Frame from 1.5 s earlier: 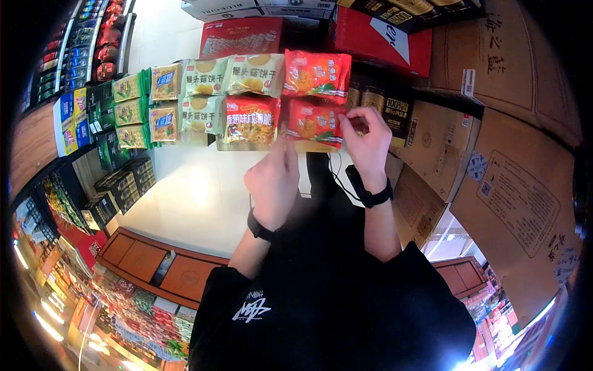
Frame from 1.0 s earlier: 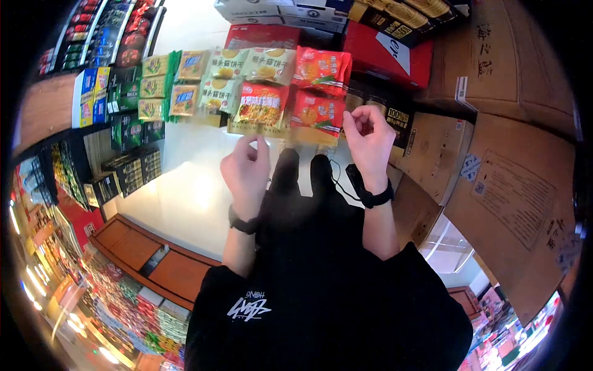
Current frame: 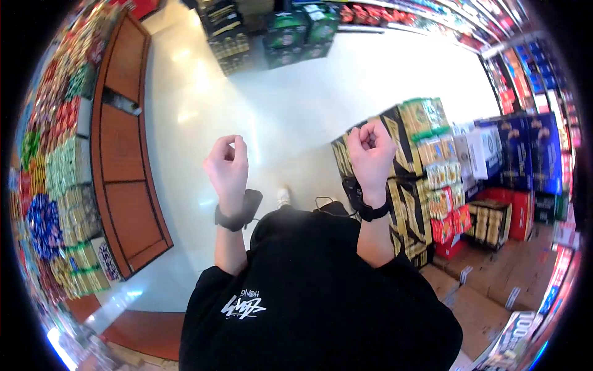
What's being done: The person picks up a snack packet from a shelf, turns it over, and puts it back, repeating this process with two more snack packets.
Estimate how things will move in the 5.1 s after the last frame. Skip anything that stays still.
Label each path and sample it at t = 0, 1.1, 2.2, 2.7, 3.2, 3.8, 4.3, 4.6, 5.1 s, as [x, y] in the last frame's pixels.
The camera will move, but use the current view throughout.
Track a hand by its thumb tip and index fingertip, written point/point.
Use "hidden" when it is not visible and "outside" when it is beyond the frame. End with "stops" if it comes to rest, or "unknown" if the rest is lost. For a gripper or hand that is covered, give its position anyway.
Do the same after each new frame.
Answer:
red cracker packet: hidden hidden [73, 117] [73, 117] [73, 117] [59, 116] [54, 122] [58, 110] [76, 73]
left hand: [239, 138]/[239, 141] [97, 118]/[100, 120] [70, 122]/[73, 123] [74, 119]/[77, 120] [74, 118]/[76, 118] [57, 121]/[58, 120] [53, 129]/[53, 129] [56, 117]/[56, 119] [72, 80]/[71, 81]
right hand: [352, 133]/[358, 139] [125, 54]/[130, 49] [70, 85]/[72, 81] [66, 88]/[67, 85] [67, 91]/[66, 88] [60, 107]/[62, 107] [54, 116]/[55, 116] [60, 102]/[60, 102] [81, 63]/[82, 63]

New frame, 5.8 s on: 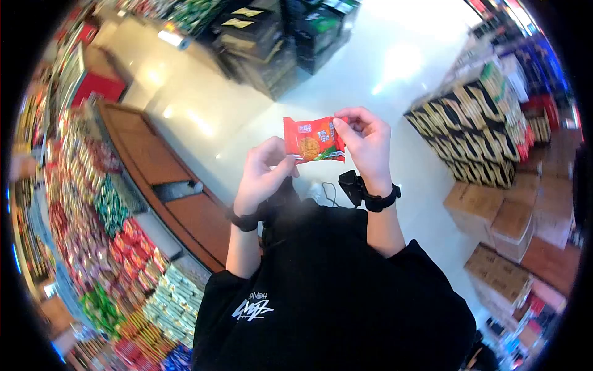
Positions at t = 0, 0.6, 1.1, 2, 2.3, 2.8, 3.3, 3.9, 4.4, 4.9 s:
red cracker packet: [313, 139] [467, 132] [500, 155] [527, 169] [530, 164] [530, 157] [526, 151] stops
left hand: [293, 156]/[292, 157] [459, 125]/[460, 125] [497, 146]/[497, 147] [529, 167]/[530, 166] [531, 160]/[531, 160] [532, 154]/[530, 153] [528, 150]/[527, 148] [527, 150]/[526, 147] [529, 146]/[527, 144] [531, 141]/[529, 140]
right hand: [338, 121]/[337, 118] [482, 138]/[482, 137] [511, 163]/[511, 162] [534, 175]/[534, 174] [537, 168]/[537, 169] [536, 160]/[536, 163] [532, 155]/[532, 155] [531, 153]/[531, 154] [534, 154]/[533, 157] [540, 152]/[539, 156]

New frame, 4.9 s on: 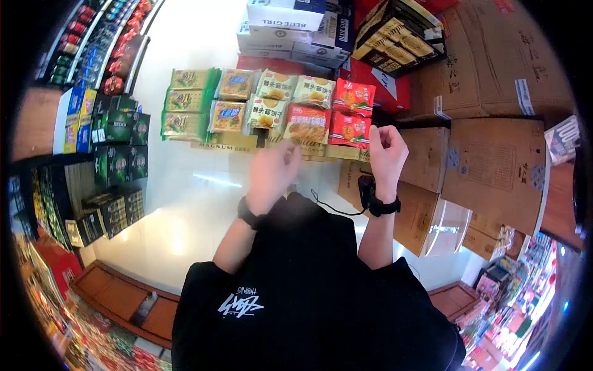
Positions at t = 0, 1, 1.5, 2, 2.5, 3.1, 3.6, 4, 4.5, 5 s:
left hand: [298, 149]/[294, 151] [151, 315]/[156, 314] [163, 354]/[166, 352] [146, 363]/[147, 361] [144, 364]/[145, 362] outside [135, 368]/[136, 367] [135, 358]/[137, 356] [134, 354]/[136, 354] [134, 368]/[134, 368]
right hand: [371, 128]/[375, 137] [129, 274]/[142, 278] [119, 325]/[121, 324] [114, 344]/[112, 340] [115, 348]/[112, 345] [120, 366]/[117, 363] [119, 360]/[118, 358] [125, 357]/[124, 356] [128, 354]/[127, 353] [125, 365]/[124, 364]

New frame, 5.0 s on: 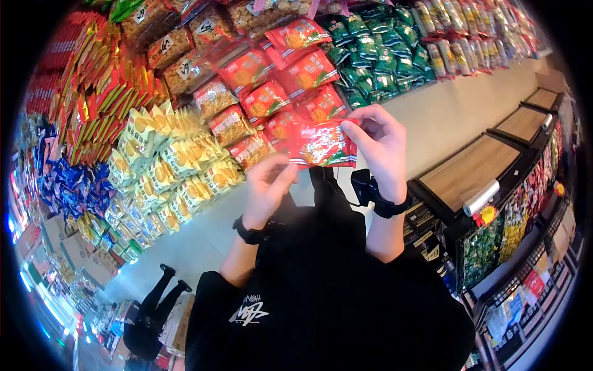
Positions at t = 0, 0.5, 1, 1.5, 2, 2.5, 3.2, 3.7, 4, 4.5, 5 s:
red cracker packet: [322, 144] [276, 230] [325, 325] [326, 369] outside outside outside outside outside outside [280, 369]
left hand: [293, 165]/[293, 164] [239, 248]/[236, 248] [291, 331]/[285, 327] [319, 370]/[316, 369] outside outside outside outside outside outside [282, 370]/[283, 369]
right hand: [346, 124]/[350, 117] [305, 234]/[312, 231] [353, 341]/[356, 341] outside outside outside outside outside outside outside outside

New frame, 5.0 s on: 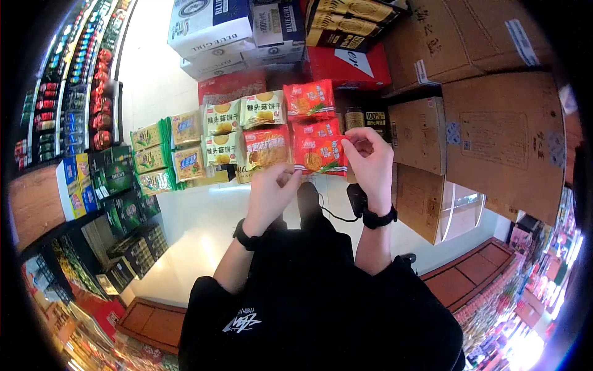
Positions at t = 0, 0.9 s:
red cracker packet: [321, 155] [316, 136]
left hand: [298, 173]/[294, 174] [298, 156]/[294, 155]
right hand: [345, 142]/[348, 134] [342, 126]/[344, 120]

